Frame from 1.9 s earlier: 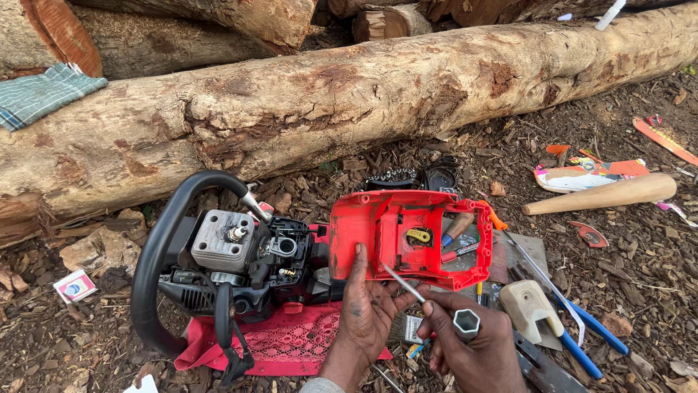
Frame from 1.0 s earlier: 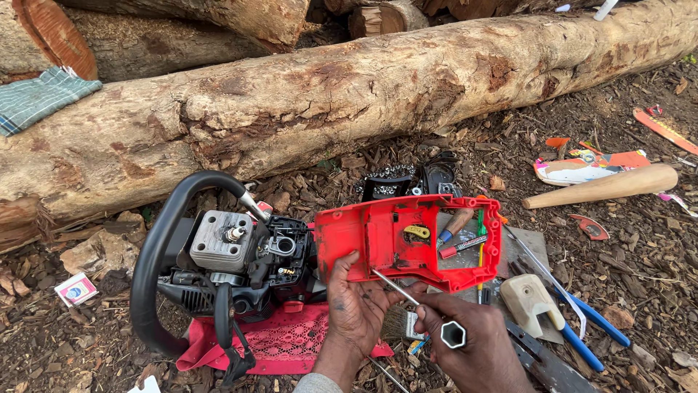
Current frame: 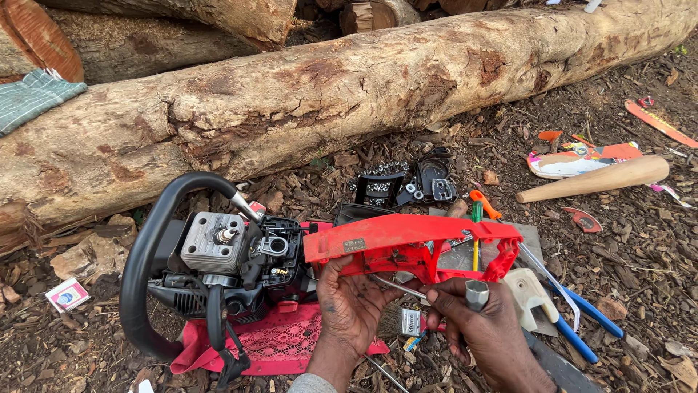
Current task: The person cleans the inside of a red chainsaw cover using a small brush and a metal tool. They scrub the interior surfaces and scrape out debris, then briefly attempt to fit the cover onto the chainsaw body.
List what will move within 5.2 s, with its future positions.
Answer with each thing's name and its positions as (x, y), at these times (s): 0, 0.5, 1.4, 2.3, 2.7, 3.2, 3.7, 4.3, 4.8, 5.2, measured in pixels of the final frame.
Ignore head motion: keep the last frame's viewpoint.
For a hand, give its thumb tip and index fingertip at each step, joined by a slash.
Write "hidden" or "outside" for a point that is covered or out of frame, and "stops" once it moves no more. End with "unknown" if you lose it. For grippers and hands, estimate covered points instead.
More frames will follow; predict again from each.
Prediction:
red chainsaw cover: (406, 242) (407, 242) (403, 244) (410, 257) (408, 252) (408, 256) (407, 257) (397, 245) (386, 237) (397, 237)
metal socket wrench screwdriver: (434, 298) (430, 295) (436, 291) (432, 299) (433, 297) (430, 297) (429, 297) (406, 305) (406, 302) (424, 302)
left hand: (343, 253)/(367, 240) (337, 248)/(369, 241) (338, 251)/(370, 243) (356, 251)/(383, 246) (353, 247)/(383, 243) (353, 250)/(383, 244) (352, 249)/(385, 244) (333, 257)/(361, 258) (324, 255)/(353, 237) (330, 253)/(362, 240)
right hand: (432, 290)/(428, 297) (429, 299)/(422, 287) (437, 294)/(432, 284) (461, 337)/(426, 293) (464, 336)/(426, 292) (465, 335)/(425, 292) (458, 332)/(423, 293) (432, 355)/(404, 302) (430, 344)/(407, 295) (423, 302)/(411, 293)

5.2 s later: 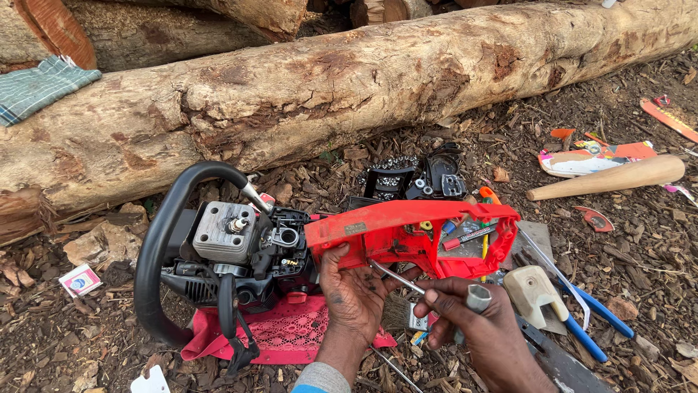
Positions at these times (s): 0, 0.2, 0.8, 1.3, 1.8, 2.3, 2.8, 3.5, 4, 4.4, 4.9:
right hand: (431, 297)/(419, 288) (442, 292)/(428, 287) (424, 297)/(411, 282) (424, 292)/(414, 286) (430, 297)/(412, 287) (418, 295)/(406, 280) (424, 294)/(412, 284) (424, 292)/(412, 281) (424, 293)/(413, 287) stops

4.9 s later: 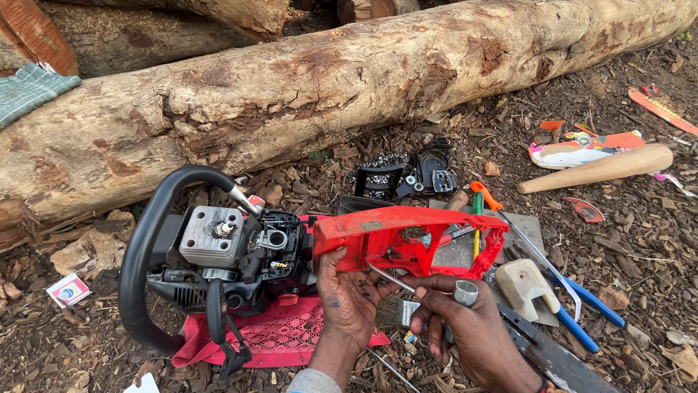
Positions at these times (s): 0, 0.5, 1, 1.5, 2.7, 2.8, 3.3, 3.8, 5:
metal socket wrench screwdriver: (425, 295) (419, 304) (441, 283) (420, 299) (411, 297) (416, 295) (429, 290) (433, 289) (414, 290)
right hand: (422, 289)/(408, 284) (424, 299)/(404, 296) (446, 278)/(427, 272) (412, 296)/(398, 283) (406, 306)/(395, 281) (411, 303)/(404, 286) (424, 297)/(414, 279) (426, 292)/(419, 286) (424, 312)/(413, 276)

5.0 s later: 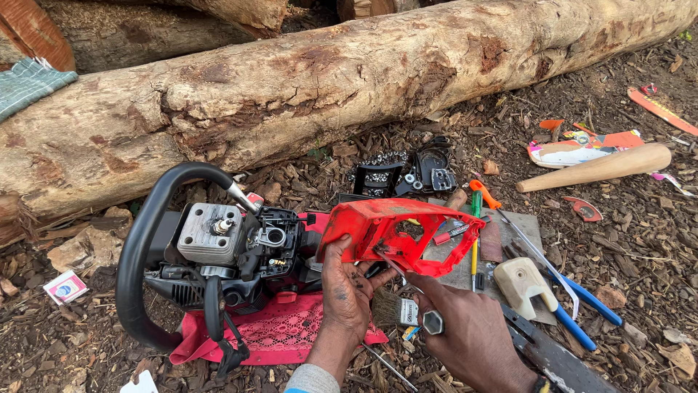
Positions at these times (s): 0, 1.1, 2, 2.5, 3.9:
right hand: (422, 310)/(411, 274) (423, 295)/(410, 271) (418, 292)/(409, 275) (435, 321)/(409, 267) (425, 292)/(419, 277)

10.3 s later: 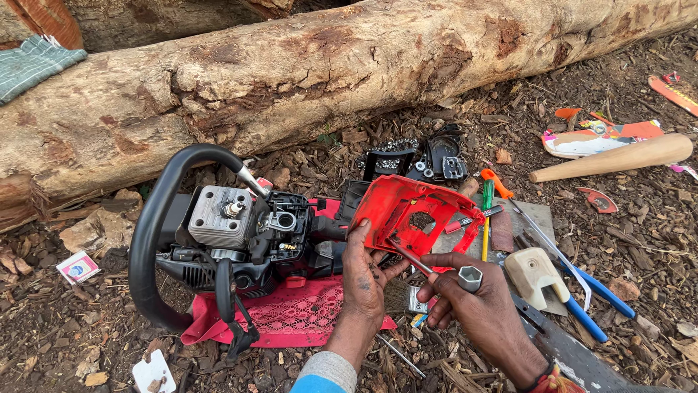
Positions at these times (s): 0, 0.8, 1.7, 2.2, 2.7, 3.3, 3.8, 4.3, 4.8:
right hand: (433, 278)/(423, 265) (432, 281)/(419, 266) (429, 285)/(416, 266) (425, 285)/(414, 266) (421, 284)/(412, 262) (423, 285)/(413, 265) (433, 285)/(415, 262) stops

